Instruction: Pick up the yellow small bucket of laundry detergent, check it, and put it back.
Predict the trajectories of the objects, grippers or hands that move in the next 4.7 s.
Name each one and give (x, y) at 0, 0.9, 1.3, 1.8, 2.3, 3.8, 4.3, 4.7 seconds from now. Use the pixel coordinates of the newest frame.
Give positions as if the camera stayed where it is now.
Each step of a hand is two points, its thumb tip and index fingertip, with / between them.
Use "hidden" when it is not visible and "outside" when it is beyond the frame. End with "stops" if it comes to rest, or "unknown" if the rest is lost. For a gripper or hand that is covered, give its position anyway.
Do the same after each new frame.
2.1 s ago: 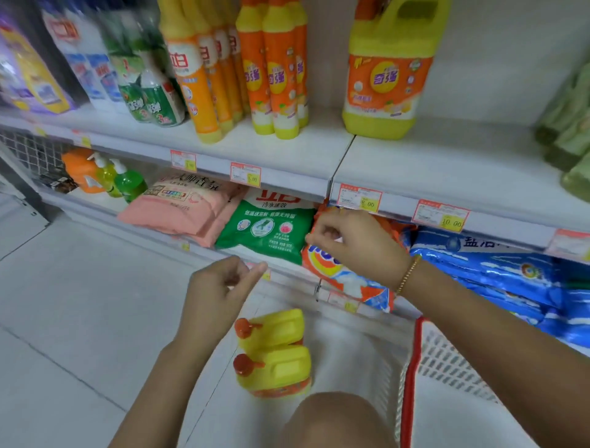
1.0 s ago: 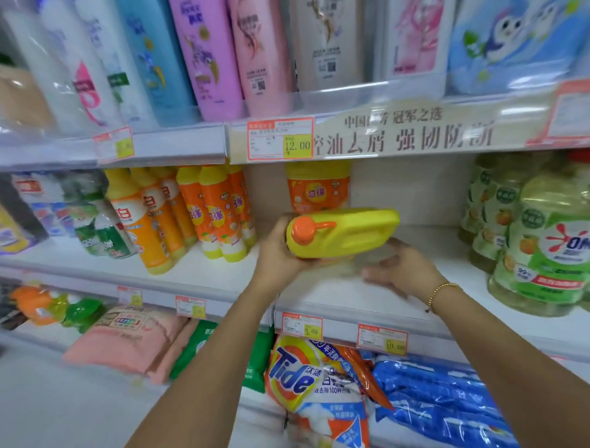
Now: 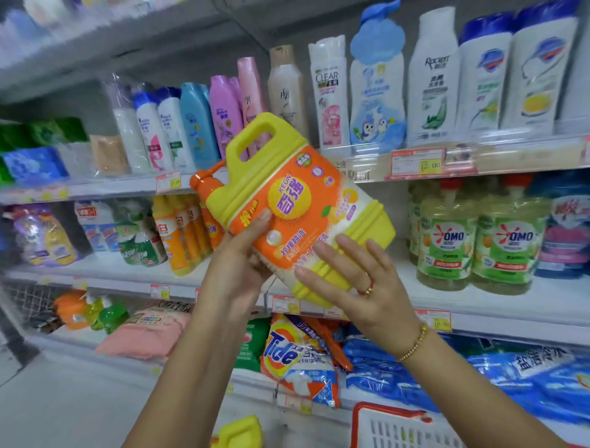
yellow detergent jug with orange pump: (297, 211) (279, 205) (253, 205) (266, 170) (249, 218) outside outside outside
left hand: (272, 216)/(271, 205) (268, 242)/(273, 213) (247, 228)/(258, 202) (242, 216)/(223, 176) (210, 179)/(225, 189) outside outside (195, 432)/outside
right hand: (329, 272)/(305, 261) (352, 202)/(364, 169) (304, 251)/(293, 219) (295, 259)/(317, 212) (285, 201)/(282, 216) outside outside (228, 401)/(237, 397)

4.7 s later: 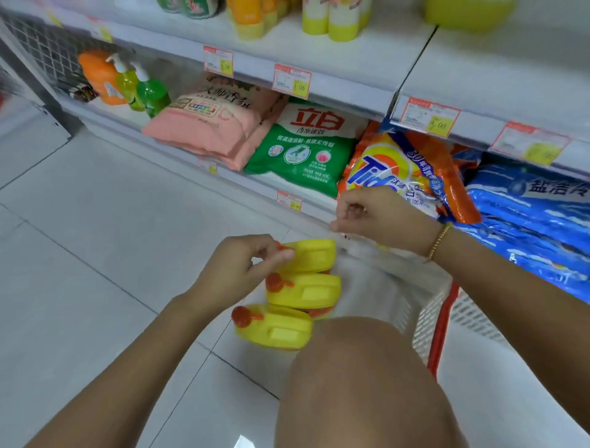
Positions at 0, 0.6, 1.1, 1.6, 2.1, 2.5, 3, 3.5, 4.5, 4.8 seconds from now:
yellow detergent jug with orange pump: (470, 13) (470, 13) outside outside outside outside outside hidden hidden hidden
left hand: (293, 254)/(279, 269) (489, 11)/outside outside (502, 32)/outside outside outside unknown
right hand: (329, 230)/(344, 228) (523, 67)/(534, 76) (524, 57)/(529, 70) (570, 40)/(584, 18) outside unknown

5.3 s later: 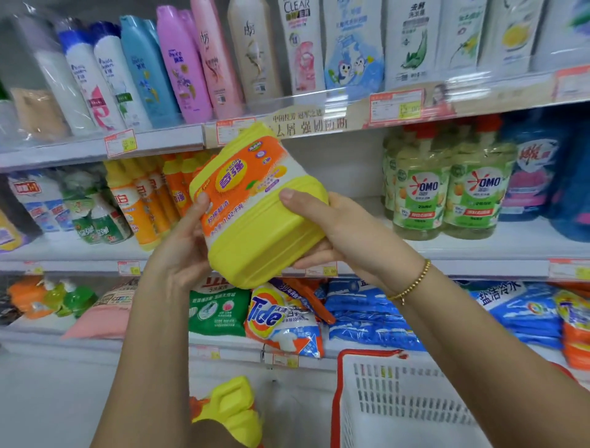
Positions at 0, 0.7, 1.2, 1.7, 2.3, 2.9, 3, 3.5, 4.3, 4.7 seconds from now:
yellow detergent jug with orange pump: (258, 205) (280, 201) (290, 182) (288, 173) (286, 169) (268, 171) stops
yellow detergent jug with orange pump: (240, 428) (240, 428) (240, 428) (240, 428) (240, 428) (240, 428) (240, 428) (222, 440) (214, 234) (278, 195)
left hand: (212, 195)/(239, 196) (272, 198)/(271, 201) (288, 186)/(280, 176) (282, 204)/(278, 198) (280, 201)/(274, 194) (243, 212)/(242, 223) (222, 245)/(216, 269) outside/(185, 444) (220, 273)/(190, 239) (277, 228)/(266, 203)
right hand: (281, 196)/(276, 205) (309, 211)/(311, 211) (308, 214)/(316, 208) (307, 195)/(315, 196) (306, 202)/(309, 194) (286, 206)/(291, 215) (263, 233)/(275, 244) (230, 437)/(228, 416) (216, 217)/(210, 208) (272, 156)/(273, 141)

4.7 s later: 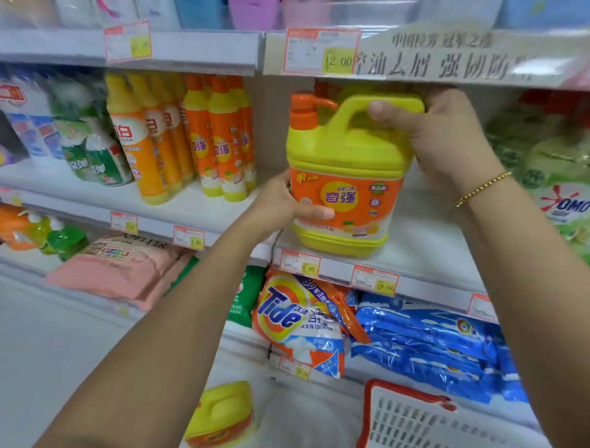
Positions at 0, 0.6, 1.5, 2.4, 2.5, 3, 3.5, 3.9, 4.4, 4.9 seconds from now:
yellow detergent jug with orange pump: (369, 89) (358, 117) (357, 116) hidden hidden hidden hidden hidden hidden hidden
yellow detergent jug with orange pump: (348, 174) (310, 173) (308, 155) (322, 146) (321, 145) (325, 138) (325, 138) (325, 138) (325, 138) hidden
yellow detergent jug with orange pump: (219, 416) (219, 416) (219, 416) (219, 416) (219, 416) (219, 416) (215, 424) (189, 337) (291, 167) (311, 170)
left hand: (333, 219)/(320, 179) (299, 188)/(302, 178) (300, 170)/(301, 157) (309, 159)/(301, 159) (298, 163)/(287, 171) (169, 388)/(156, 382) outside/(185, 427) (186, 381)/(167, 326) (286, 205)/(262, 162) (298, 182)/(288, 160)
right hand: (366, 110)/(374, 84) (346, 140)/(375, 131) (339, 147)/(349, 140) (328, 161)/(339, 141) (329, 167)/(340, 156) (223, 369)/(226, 351) (211, 411)/(218, 392) (178, 307)/(189, 297) (301, 139)/(300, 120) (322, 139)/(347, 100)

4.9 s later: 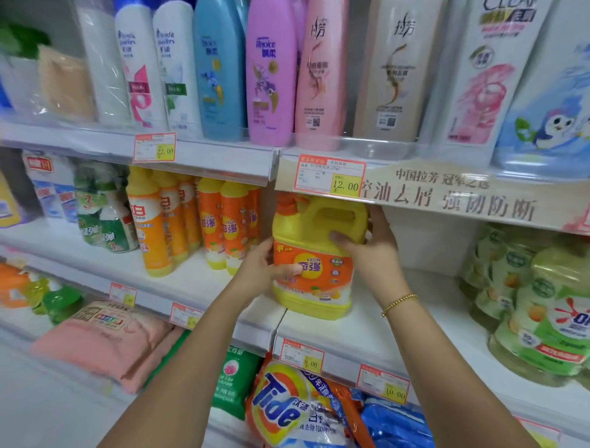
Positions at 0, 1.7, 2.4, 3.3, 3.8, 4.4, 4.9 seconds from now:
yellow detergent jug with orange pump: hidden outside (233, 414) (313, 266) (301, 261) (295, 254) (295, 254)
left hand: (303, 269)/(294, 243) outside outside/(194, 426) (305, 283)/(299, 251) (306, 271)/(303, 257) outside outside
right hand: (329, 233)/(352, 197) outside (211, 443)/(218, 426) (325, 255)/(373, 214) (310, 280)/(345, 254) outside unknown

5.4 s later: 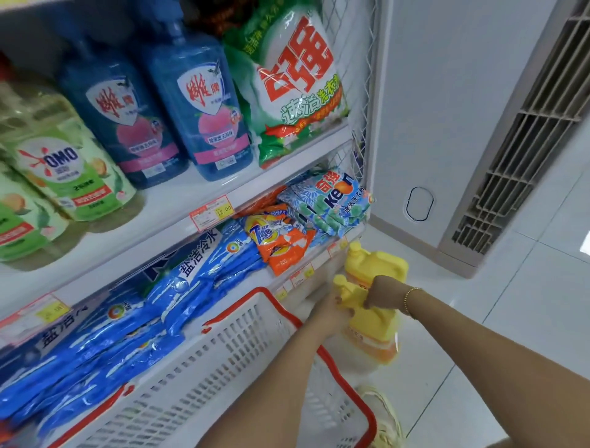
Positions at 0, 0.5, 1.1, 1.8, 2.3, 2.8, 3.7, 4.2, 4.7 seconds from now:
yellow Liby jug with yellow cap: (369, 321) (277, 281) outside outside outside outside hidden hidden outside
yellow Liby jug with yellow cap: (378, 265) (378, 265) (378, 265) (378, 265) (378, 265) (378, 265) (378, 265) (373, 283) (249, 251)
left hand: (357, 316)/(353, 303) (280, 299)/(257, 272) outside outside outside outside (338, 270)/(329, 251) (379, 291)/(356, 269) (255, 300)/(221, 255)
right hand: (363, 304)/(374, 304) (266, 250)/(287, 243) outside outside outside outside (365, 259)/(377, 239) (370, 270)/(378, 271) (237, 217)/(249, 215)

